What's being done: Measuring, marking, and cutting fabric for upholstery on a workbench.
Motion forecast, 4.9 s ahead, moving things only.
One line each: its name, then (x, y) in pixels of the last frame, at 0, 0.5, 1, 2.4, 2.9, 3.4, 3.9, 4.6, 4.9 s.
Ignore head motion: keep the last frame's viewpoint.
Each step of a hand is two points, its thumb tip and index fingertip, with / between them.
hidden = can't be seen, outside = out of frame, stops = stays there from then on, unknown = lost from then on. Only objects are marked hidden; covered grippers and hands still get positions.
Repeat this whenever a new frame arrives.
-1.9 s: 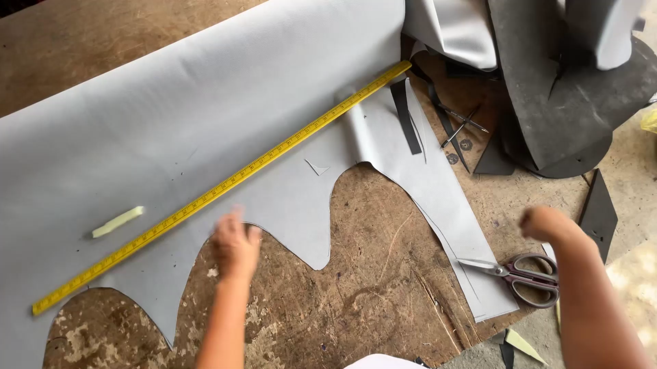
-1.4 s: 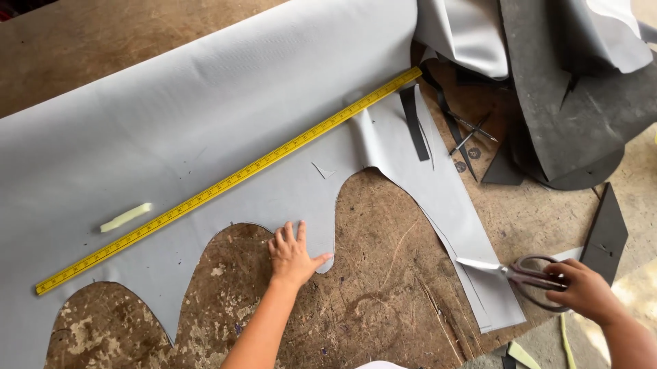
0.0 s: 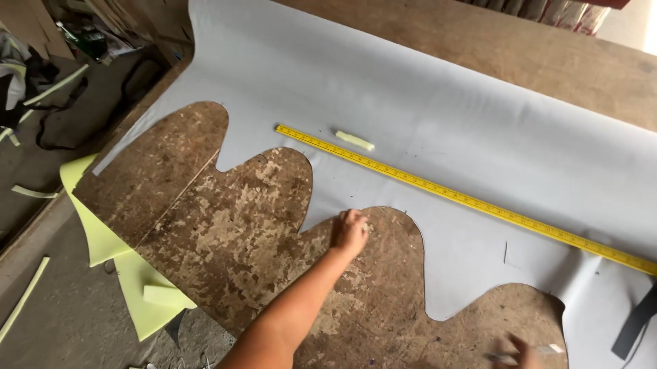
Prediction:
roll of light gray upholstery fabric: (431, 154) (430, 143) (386, 136) (361, 207) (364, 213) (372, 239) (345, 185) (338, 201) (342, 195)
ballpoint pen: (524, 354) (459, 286) (462, 284) outside outside outside (468, 291) (424, 263) (448, 281)
left hand: (367, 233)/(367, 225) (323, 209)/(331, 196) (333, 214)/(336, 200) (258, 300)/(267, 291) (252, 319)/(254, 310) (275, 342)/(278, 329) (148, 175)/(139, 169) (155, 170)/(140, 162) (111, 184)/(110, 181)
right hand: (472, 328)/(489, 321) (432, 294)/(445, 277) (434, 276)/(453, 272) outside outside unknown

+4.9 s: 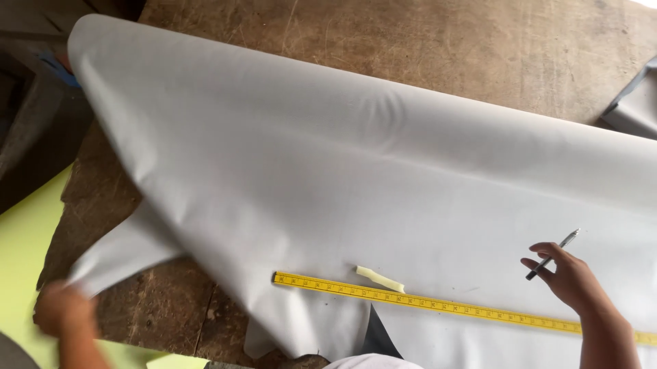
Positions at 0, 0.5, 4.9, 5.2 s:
roll of light gray upholstery fabric: (370, 195) (375, 208) (404, 173) (387, 175)
ballpoint pen: (552, 255) (648, 254) hidden hidden
left hand: (81, 293)/(75, 289) (148, 207)/(138, 202) (204, 159)/(193, 147) (122, 233)/(83, 239)
right hand: (528, 264)/(532, 255) (610, 259)/(624, 250) unknown

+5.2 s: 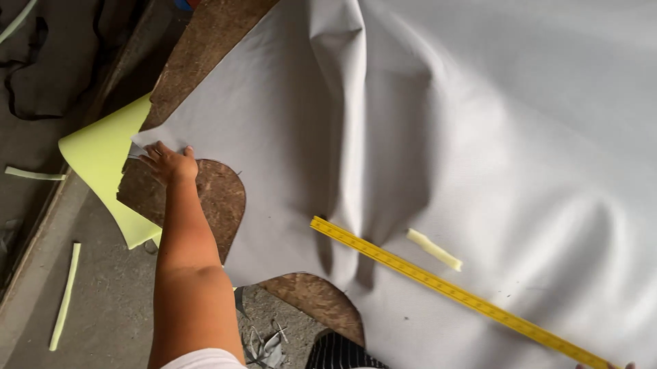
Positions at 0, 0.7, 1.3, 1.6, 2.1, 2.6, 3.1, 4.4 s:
roll of light gray upholstery fabric: (472, 154) (415, 158) (475, 138) (475, 138) (433, 105) (409, 87) (403, 88) (405, 91)
long yellow ruler: (467, 299) (465, 293) (465, 265) (465, 229) (449, 194) stops
ballpoint pen: hidden (569, 360) (593, 364) (560, 318) (446, 274) (368, 188) (354, 139) hidden
left hand: (188, 146)/(157, 143) (100, 194)/(89, 196) (233, 227)/(215, 215) (211, 224)/(202, 216) (175, 127)/(158, 120) (180, 130)/(166, 132) (168, 134)/(156, 127) outside
right hand: (611, 338)/(622, 327) (550, 351)/(559, 339) (554, 344)/(569, 343) (523, 306)/(542, 300) (432, 247)/(442, 243) (351, 183)/(357, 173) (337, 139)/(342, 129) outside

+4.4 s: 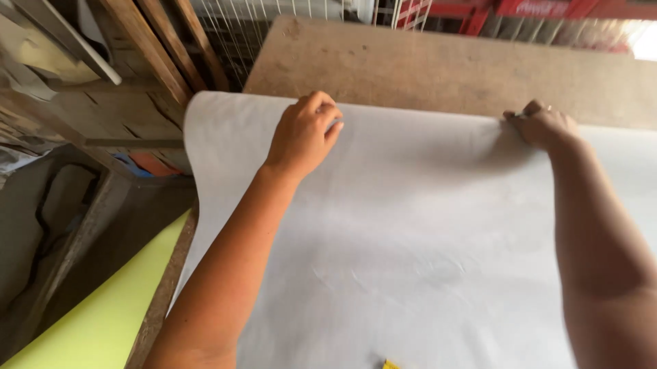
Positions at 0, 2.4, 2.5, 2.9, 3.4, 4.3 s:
roll of light gray upholstery fabric: (411, 236) hidden (456, 252) (470, 285) (454, 294) (443, 315)
long yellow ruler: (390, 365) (390, 365) (390, 365) (390, 365) (390, 365) outside
ballpoint pen: hidden hidden hidden outside (609, 335) outside

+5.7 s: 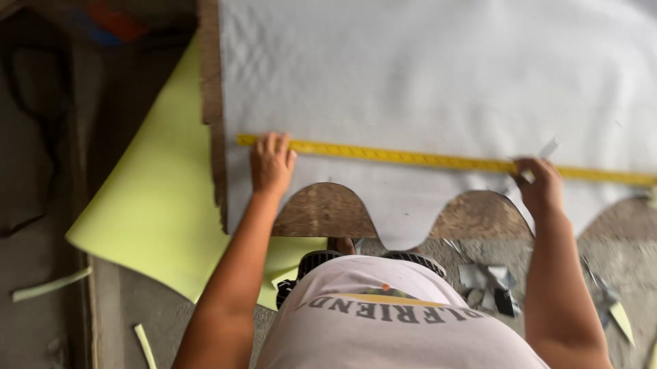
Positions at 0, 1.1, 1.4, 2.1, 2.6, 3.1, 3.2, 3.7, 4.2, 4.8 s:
long yellow ruler: (452, 162) (431, 190) (443, 194) (424, 186) (427, 188) (345, 197) (340, 197) (356, 192) (425, 185) (410, 195)
ballpoint pen: (538, 162) (528, 196) (521, 204) (512, 199) (473, 146) (265, 167) (252, 169) (365, 181) (522, 183) outside
short pale yellow foam strip: (651, 192) (651, 192) (651, 192) (651, 192) (651, 192) (651, 192) (651, 192) (651, 192) (651, 192) outside
left hand: (292, 152)/(287, 135) (291, 191)/(250, 182) (293, 191)/(250, 182) (328, 187)/(272, 183) (337, 191)/(280, 184) (343, 192)/(281, 186) (343, 191)/(282, 185) (339, 191)/(279, 186) (337, 187)/(278, 183) (331, 188)/(286, 181)
right hand: (511, 173)/(514, 160) (494, 197)/(504, 196) (497, 198)/(507, 197) (494, 199)/(501, 197) (461, 142)/(462, 137) (265, 167)/(257, 168) (249, 172)/(245, 173) (358, 185)/(357, 185) (516, 189)/(505, 185) outside

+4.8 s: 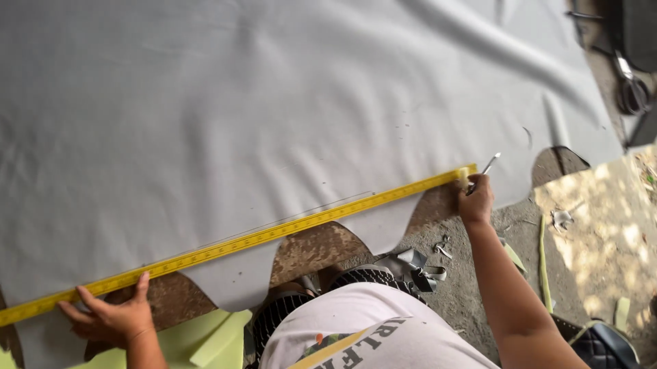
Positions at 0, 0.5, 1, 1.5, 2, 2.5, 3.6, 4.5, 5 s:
long yellow ruler: (251, 240) (267, 240) (354, 225) (454, 189) (463, 174) (465, 173) (440, 173) (430, 182) (419, 182)
ballpoint pen: (483, 172) (544, 287) (519, 221) (546, 142) (543, 133) (564, 127) (597, 118) (385, 183) (604, 128)
short pale yellow foam strip: (463, 179) (486, 302) hidden hidden hidden hidden hidden hidden hidden
left hand: (146, 271)/(78, 287) (227, 266)/(214, 255) (351, 239)/(348, 225) (443, 206)/(446, 202) (372, 197)/(326, 209) (388, 200)/(347, 210) (374, 194)/(341, 203) (382, 197)/(347, 209) (371, 199)/(335, 209)
right hand: (463, 193)/(469, 179) (537, 284)/(545, 277) (508, 229)/(517, 219) (537, 170)/(540, 148) (534, 151)/(534, 139) (552, 148)/(563, 139) (577, 136)/(588, 124) (388, 189)/(386, 189) (603, 129)/(594, 131)

